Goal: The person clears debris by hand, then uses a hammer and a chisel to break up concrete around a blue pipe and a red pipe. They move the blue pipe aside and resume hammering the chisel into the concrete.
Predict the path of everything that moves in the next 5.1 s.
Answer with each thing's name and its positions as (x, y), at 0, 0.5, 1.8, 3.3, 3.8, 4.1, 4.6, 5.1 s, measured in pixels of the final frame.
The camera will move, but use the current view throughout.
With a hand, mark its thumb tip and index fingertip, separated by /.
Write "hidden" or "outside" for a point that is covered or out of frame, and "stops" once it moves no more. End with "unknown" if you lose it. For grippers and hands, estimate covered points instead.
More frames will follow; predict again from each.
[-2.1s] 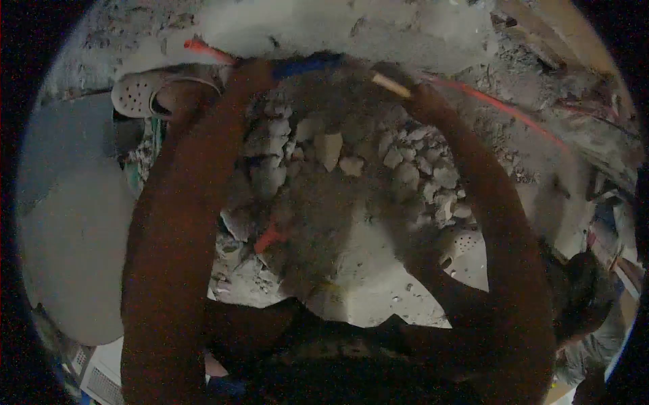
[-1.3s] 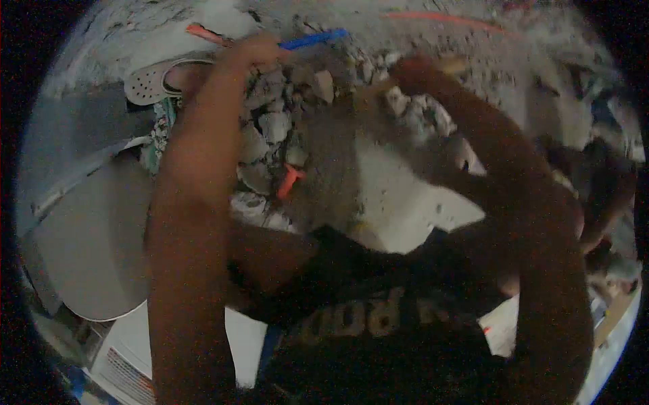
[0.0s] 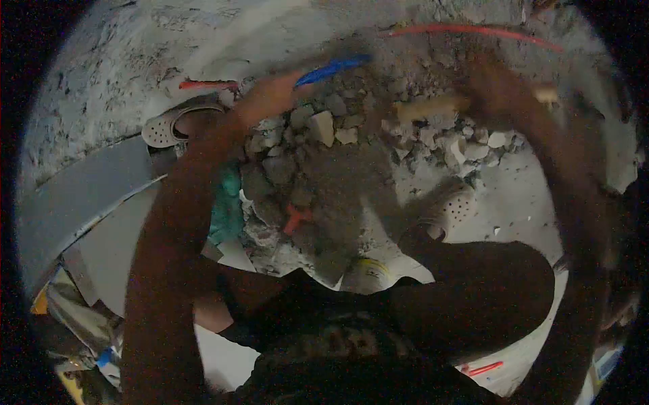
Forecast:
blue chisel: (328, 70) (282, 86) (326, 74) (302, 61) stops
hammer with wooden handle: (444, 105) (477, 158) (437, 113) (388, 64) (382, 98) (378, 70) (381, 75) (373, 63)
left hand: (307, 90)/(304, 79) (268, 101)/(263, 92) (298, 85)/(298, 66) (278, 78)/(271, 75) (281, 80)/(271, 76) (282, 75)/(274, 66) (288, 73)/(283, 61) (290, 70)/(289, 57)
right hand: (468, 100)/(463, 80) (490, 165)/(496, 155) (462, 113)/(457, 92) (414, 73)/(406, 60) (396, 75)/(386, 63) (398, 66)/(391, 53) (392, 77)/(386, 65) (396, 73)/(395, 66)

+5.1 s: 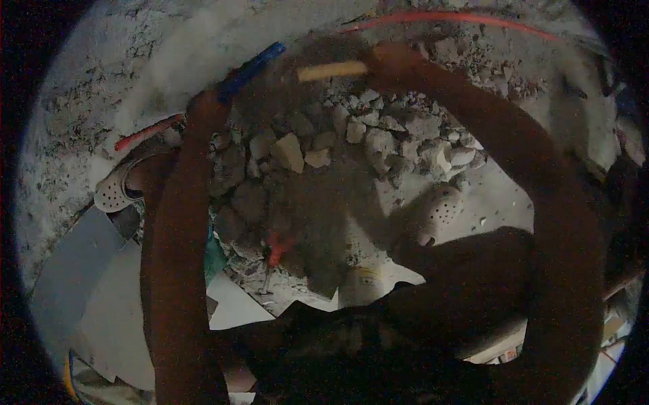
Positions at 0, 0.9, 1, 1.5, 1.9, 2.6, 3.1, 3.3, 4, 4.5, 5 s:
blue chisel: (250, 70) (257, 89) (257, 81) (258, 75) (249, 73) (256, 65) (255, 67) (254, 69) (254, 67) (277, 83) (259, 112)
hammer with wooden handle: (340, 70) (355, 124) (358, 118) (364, 64) (350, 59) (345, 65) (317, 105) (348, 64) (357, 72) (381, 125) (389, 130)
left hand: (237, 91)/(234, 74) (228, 108)/(222, 95) (230, 105)/(224, 93) (241, 101)/(226, 96) (236, 98)/(226, 90) (245, 89)/(233, 84) (245, 87)/(232, 82) (247, 86)/(233, 81) (248, 84)/(232, 81) (265, 108)/(246, 110) (269, 123)/(245, 125)
right hand: (369, 80)/(366, 70) (386, 114)/(369, 95) (389, 112)/(372, 91) (395, 76)/(380, 57) (378, 72)/(365, 56) (370, 80)/(366, 66) (355, 99)/(345, 85) (368, 76)/(364, 64) (371, 75)/(365, 65) (409, 131)/(400, 119) (418, 134)/(418, 121)

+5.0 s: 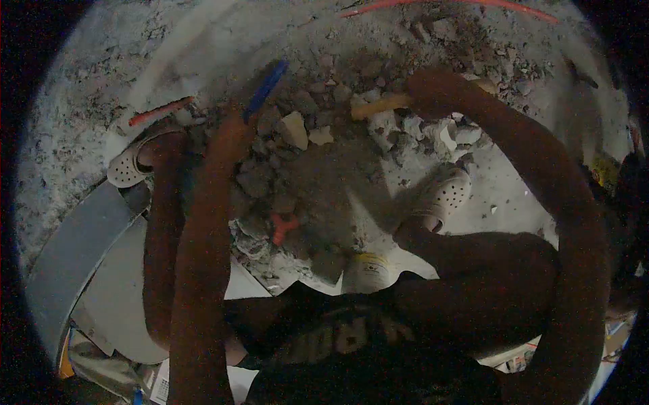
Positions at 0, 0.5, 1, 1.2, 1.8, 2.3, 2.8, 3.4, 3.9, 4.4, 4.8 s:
blue chisel: (264, 89) (279, 57) hidden hidden hidden hidden hidden hidden hidden (251, 77) (295, 47)
hammer with wooden handle: (389, 104) (381, 107) (337, 71) (324, 45) (327, 88) (330, 56) (312, 71) (342, 33) (378, 77) (386, 86) (382, 88)
left hand: (272, 98)/(252, 102) (270, 74)/(248, 81) unknown
right hand: (418, 108)/(418, 96) (398, 107)/(396, 93) (362, 81)/(377, 68) (343, 52)/(350, 37) (347, 95)/(358, 77) (349, 68)/(366, 61) (341, 75)/(357, 60) (350, 44)/(365, 43) (392, 80)/(411, 74) (404, 88)/(418, 84) (387, 90)/(403, 82)

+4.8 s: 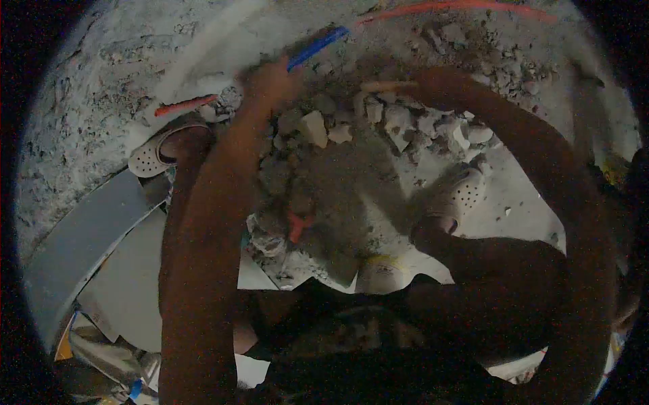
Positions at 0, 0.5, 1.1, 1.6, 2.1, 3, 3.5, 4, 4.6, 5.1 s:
blue chisel: (314, 49) (297, 79) (270, 124) (237, 97) (245, 96) (241, 105) (233, 132) (233, 102) (240, 95) (227, 99)
hammer with wooden handle: (396, 87) (389, 83) (394, 86) (397, 86) (390, 91) (392, 88) (400, 83) (339, 76) (278, 103) (270, 104)
left hand: (300, 71)/(283, 65) (282, 104)/(263, 100) (259, 144)/(249, 137) (229, 125)/(224, 127) (229, 118)/(228, 118) (229, 127)/(221, 117) (222, 149)/(216, 145) (229, 123)/(227, 128) (234, 113)/(231, 116) (224, 122)/(223, 121)
right hand: (400, 88)/(415, 82) (395, 87)/(412, 85) (410, 94)/(423, 94) (415, 94)/(408, 87) (393, 94)/(420, 95) (392, 100)/(412, 87) (410, 90)/(410, 75) (342, 106)/(351, 106) (268, 108)/(274, 118) (250, 107)/(252, 124)

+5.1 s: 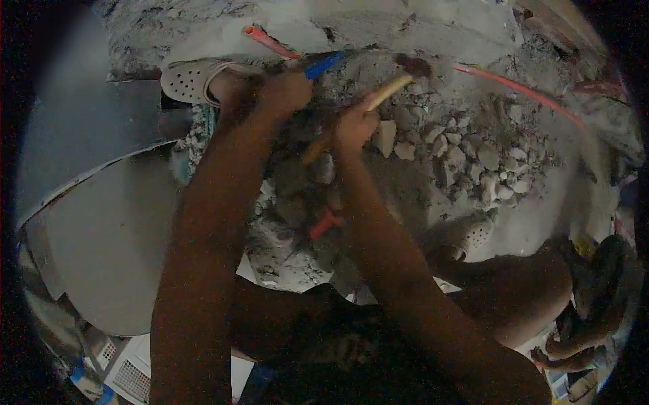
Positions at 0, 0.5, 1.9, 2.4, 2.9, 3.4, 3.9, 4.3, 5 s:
blue chisel: (322, 66) (337, 77) (323, 74) (318, 72) (382, 73) (315, 90) (433, 91) (383, 79) (405, 81)
hammer with wooden handle: (379, 97) (389, 98) (352, 93) (376, 107) (413, 123) (438, 130) (459, 139) (467, 132) (456, 122)
left hand: (308, 86)/(301, 85) (312, 99)/(307, 95) (301, 93)/(299, 92) (306, 91)/(297, 93) (353, 88)/(343, 80) (308, 117)/(304, 108) (420, 98)/(408, 85) (370, 96)/(354, 88) (394, 91)/(378, 83)
right hand: (363, 88)/(344, 104) (372, 97)/(358, 110) (339, 91)/(335, 108) (365, 98)/(350, 112) (397, 121)/(393, 132) (420, 127)/(422, 131) (454, 132)/(439, 141) (462, 125)/(447, 133) (448, 119)/(432, 127)

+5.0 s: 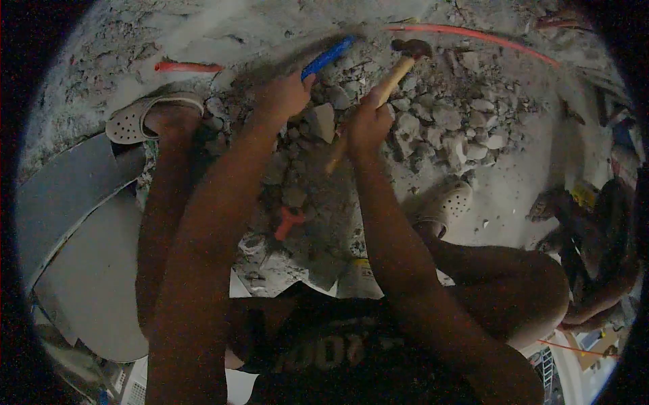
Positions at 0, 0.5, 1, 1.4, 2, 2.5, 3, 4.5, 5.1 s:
blue chisel: (324, 59) (325, 57) (327, 57) (311, 67) (310, 63) (307, 62) (309, 61) (291, 67) (293, 65)
hammer with wooden handle: (386, 86) (380, 81) (365, 82) (405, 83) (350, 89) (361, 86) (368, 86) (364, 93) (363, 97)
left hand: (312, 73)/(298, 69) (313, 72)/(297, 73) (315, 74)/(299, 75) (296, 86)/(280, 80) (298, 79)/(284, 82) (296, 78)/(281, 78) (297, 75)/(280, 76) (277, 83)/(263, 84) (278, 83)/(264, 83)
right hand: (374, 85)/(361, 100) (366, 79)/(356, 96) (355, 83)/(346, 99) (393, 78)/(380, 91) (336, 92)/(333, 109) (349, 91)/(338, 107) (347, 90)/(337, 105) (334, 98)/(332, 106) (342, 99)/(332, 99)

